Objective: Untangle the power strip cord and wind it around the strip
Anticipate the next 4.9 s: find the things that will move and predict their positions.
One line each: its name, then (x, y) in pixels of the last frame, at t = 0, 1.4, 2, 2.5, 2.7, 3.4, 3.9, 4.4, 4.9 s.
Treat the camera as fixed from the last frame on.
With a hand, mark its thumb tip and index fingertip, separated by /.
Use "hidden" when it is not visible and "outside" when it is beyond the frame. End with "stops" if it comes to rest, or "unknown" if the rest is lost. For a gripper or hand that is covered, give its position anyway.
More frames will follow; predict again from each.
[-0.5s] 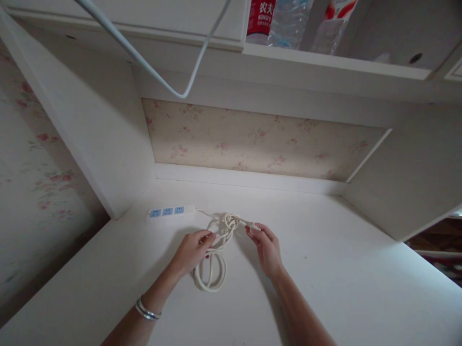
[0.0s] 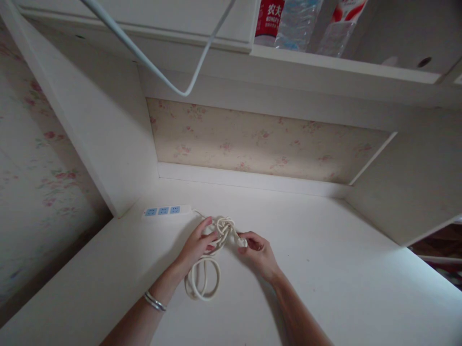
white power strip with cord: (222, 232) (217, 240) (215, 241) (218, 240) (220, 239) (226, 244) (224, 243) (224, 239) (227, 243)
left hand: (219, 231)/(213, 219) (217, 234)/(219, 224) (215, 231)/(216, 221) (215, 232)/(214, 220) (217, 234)/(212, 217) (214, 243)/(216, 240) (209, 239)/(217, 234) (217, 236)/(225, 225) (217, 242)/(223, 237)
right hand: (239, 250)/(239, 239) (228, 245)/(230, 228) (234, 237)/(231, 237) (236, 241)/(229, 238) (236, 234)/(234, 226) (244, 225)/(246, 226) (234, 241)/(235, 252) (235, 235)/(232, 253) (238, 232)/(235, 246)

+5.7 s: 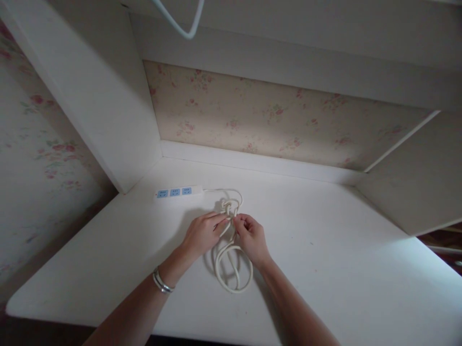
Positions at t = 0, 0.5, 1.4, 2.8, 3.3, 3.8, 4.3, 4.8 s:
left hand: (225, 222)/(228, 225) (226, 217)/(226, 211) (224, 220)/(225, 226) (221, 219)/(221, 214) (223, 224)/(226, 212) (221, 219)/(226, 210) (223, 225)/(229, 217) (226, 227)/(228, 219)
right hand: (235, 219)/(232, 223) (226, 229)/(215, 226) (236, 221)/(236, 213) (236, 220)/(240, 222) (235, 220)/(236, 222) (229, 225)/(231, 224) (233, 228)/(230, 229) (236, 226)/(237, 227)

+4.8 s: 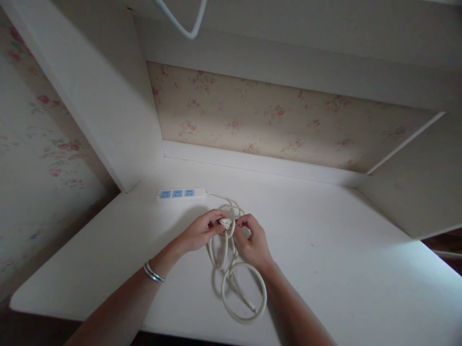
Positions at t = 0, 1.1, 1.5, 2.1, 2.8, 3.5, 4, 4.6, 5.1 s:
white power strip with cord: (228, 233) (228, 229) (220, 230) (234, 236) (238, 232) (241, 234) (238, 233) (241, 237) (243, 239)
left hand: (227, 226)/(229, 219) (223, 224)/(228, 211) (219, 217)/(219, 205) (227, 228)/(227, 226) (229, 222)/(227, 212) (232, 225)/(233, 221) (229, 222)/(228, 220) (234, 229)/(233, 219) (236, 231)/(237, 225)
right hand: (237, 225)/(237, 227) (234, 220)/(226, 217) (250, 211)/(242, 209) (278, 203)/(271, 204) (288, 202)/(281, 203) (276, 203)/(272, 201) (252, 220)/(251, 214) (253, 217)/(249, 210) (260, 226)/(261, 234)

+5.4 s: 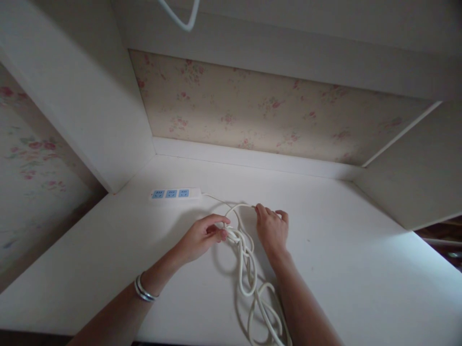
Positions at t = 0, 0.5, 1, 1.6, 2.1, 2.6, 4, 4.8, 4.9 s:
white power strip with cord: (238, 238) (237, 238) (226, 222) (226, 218) (224, 216) (220, 217) (228, 216) stops
left hand: (228, 232)/(230, 225) (227, 232)/(228, 227) (216, 216)/(213, 214) (220, 222)/(224, 220) (216, 217)/(222, 213) (215, 211)/(216, 214) (209, 205)/(210, 207) (213, 209)/(214, 209) (213, 210)/(214, 206)
right hand: (260, 212)/(256, 212) (249, 212)/(243, 200) (245, 245)/(230, 221) (230, 228)/(223, 220) (234, 227)/(225, 219) (216, 235)/(215, 230) (223, 246)/(224, 257) (233, 225)/(238, 245) (235, 224)/(240, 242)

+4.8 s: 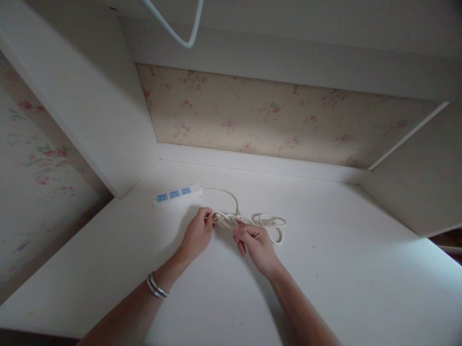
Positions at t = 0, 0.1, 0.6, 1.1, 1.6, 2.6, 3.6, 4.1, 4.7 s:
right hand: (233, 230)/(239, 250) (236, 229)/(241, 248) (225, 263)/(240, 277) (216, 259)/(219, 259) (213, 254)/(214, 246) (213, 254)/(217, 256) (227, 232)/(224, 242) (216, 240)/(217, 242) (224, 239)/(219, 237)

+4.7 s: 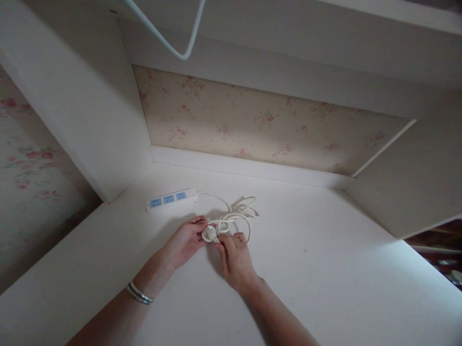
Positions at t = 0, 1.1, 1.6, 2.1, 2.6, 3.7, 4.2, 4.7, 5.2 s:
white power strip with cord: (222, 226) (229, 222) (227, 220) (229, 220) (228, 214) (228, 224) (229, 228) (229, 229) (227, 234)
left hand: (209, 224)/(208, 218) (222, 237)/(226, 224) (217, 226)/(222, 222) (222, 228)/(224, 231) (211, 228)/(215, 215) (219, 232)/(224, 232) (221, 231)/(227, 232) (223, 232)/(221, 233) (217, 234)/(222, 238)
right hand: (220, 245)/(216, 243) (296, 213)/(288, 221) (261, 216)/(264, 209) (263, 214)/(256, 217) (267, 215)/(260, 217) (252, 217)/(256, 214) (237, 224)/(238, 219) (255, 216)/(247, 212) (273, 211)/(270, 215)

